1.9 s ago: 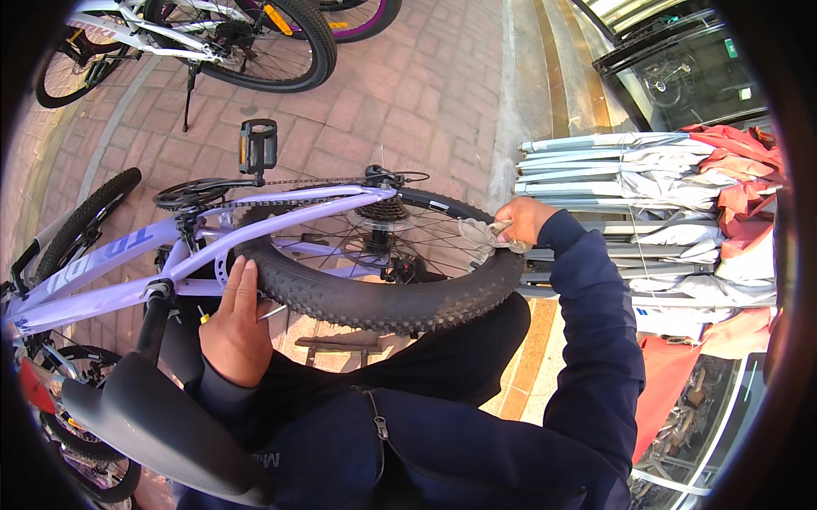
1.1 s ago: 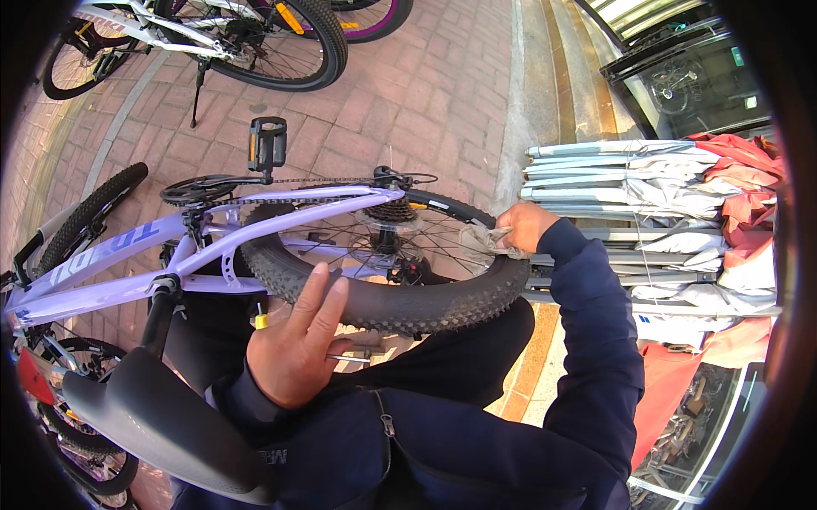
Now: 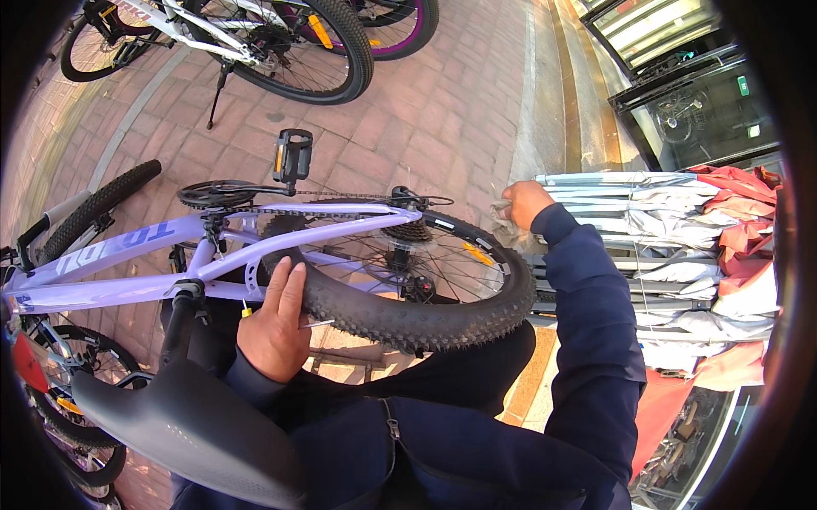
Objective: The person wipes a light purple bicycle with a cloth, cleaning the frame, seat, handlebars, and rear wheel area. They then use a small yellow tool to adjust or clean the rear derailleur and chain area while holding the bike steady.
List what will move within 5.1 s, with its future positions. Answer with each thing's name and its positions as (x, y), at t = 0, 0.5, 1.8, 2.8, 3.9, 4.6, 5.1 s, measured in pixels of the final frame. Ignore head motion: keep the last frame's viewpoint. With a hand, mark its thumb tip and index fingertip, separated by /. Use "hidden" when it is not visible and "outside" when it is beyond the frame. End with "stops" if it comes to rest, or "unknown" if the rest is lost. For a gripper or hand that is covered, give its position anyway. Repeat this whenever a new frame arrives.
beige cloth: (511, 227) (422, 196) (419, 184) (413, 199) (439, 205) (417, 203) (364, 209)
right hand: (505, 212)/(507, 203) (447, 199)/(437, 196) (428, 172)/(432, 173) (424, 198)/(418, 190) (435, 202)/(452, 195) (435, 209)/(422, 200) (374, 206)/(374, 203)

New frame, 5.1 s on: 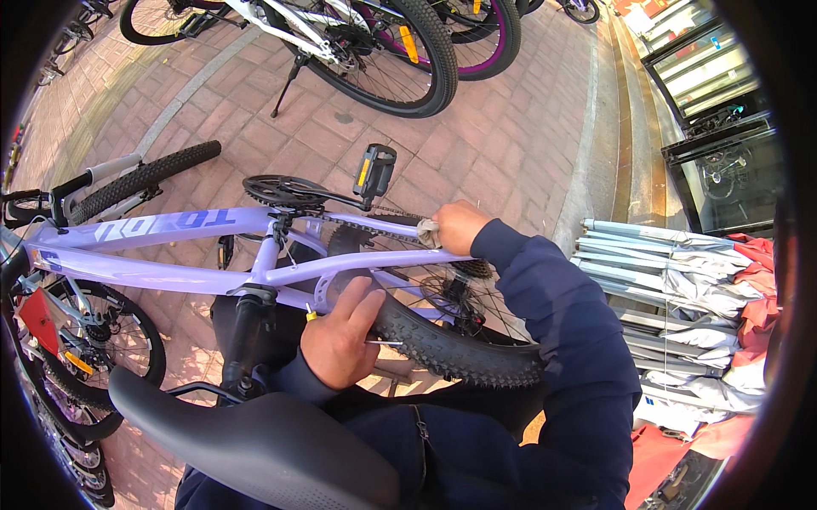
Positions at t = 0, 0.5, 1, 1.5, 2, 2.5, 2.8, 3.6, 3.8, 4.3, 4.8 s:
light purple bicycle: (271, 252) (271, 252) (255, 232) (324, 190) (337, 161) (317, 155) (324, 167) (306, 192) (301, 207) (302, 266) (324, 187)
beige cloth: (429, 232) (467, 231) (503, 403) (531, 200) (549, 208) (525, 291) (525, 295) (511, 247) (503, 259) (499, 247) (459, 276)
left hand: (366, 339)/(380, 295) (366, 334)/(380, 291) (412, 310)/(427, 274) (256, 226)/(252, 210) (240, 215)/(234, 211) (241, 225)/(240, 222) (314, 252)/(319, 242) (91, 254)/(65, 240) unknown
right hand: (439, 231)/(440, 227) (486, 229)/(478, 227) (473, 449)/(510, 310) (574, 120)/(529, 114) (593, 119)/(541, 102) (547, 207)/(525, 250) (534, 221)/(525, 267) (588, 180)/(528, 138) (581, 187)/(519, 142) (574, 181)/(515, 136) (516, 237)/(466, 244)

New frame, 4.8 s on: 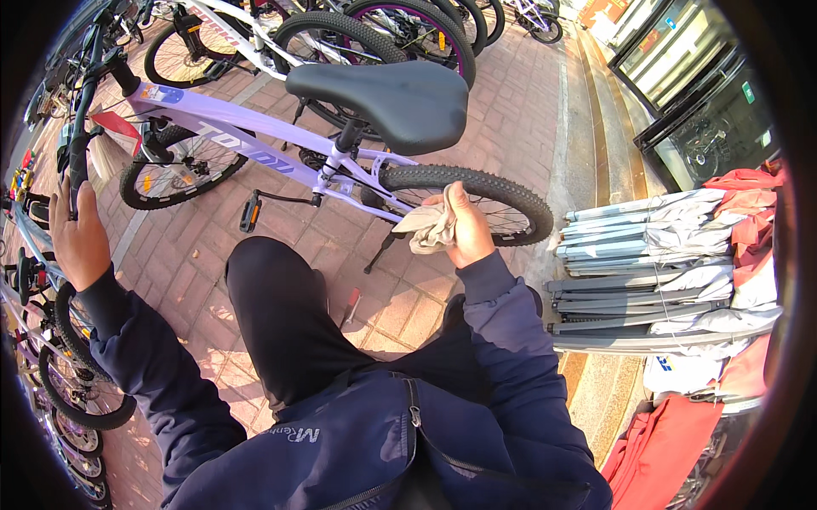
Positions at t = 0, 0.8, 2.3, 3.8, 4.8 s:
light purple bicycle: (325, 172) (335, 160) (336, 160) (327, 152) (327, 156)
beige cloth: (429, 226) (487, 234) (494, 229) (459, 220) (413, 223)
left hand: (80, 185)/(63, 178) (357, 157)/(349, 141) (353, 124)/(347, 120) (360, 131)/(354, 126) (360, 129)/(356, 122)
right hand: (464, 186)/(431, 203) (500, 220)/(496, 219) (503, 225)/(501, 224) (465, 231)/(462, 220) (428, 224)/(426, 220)

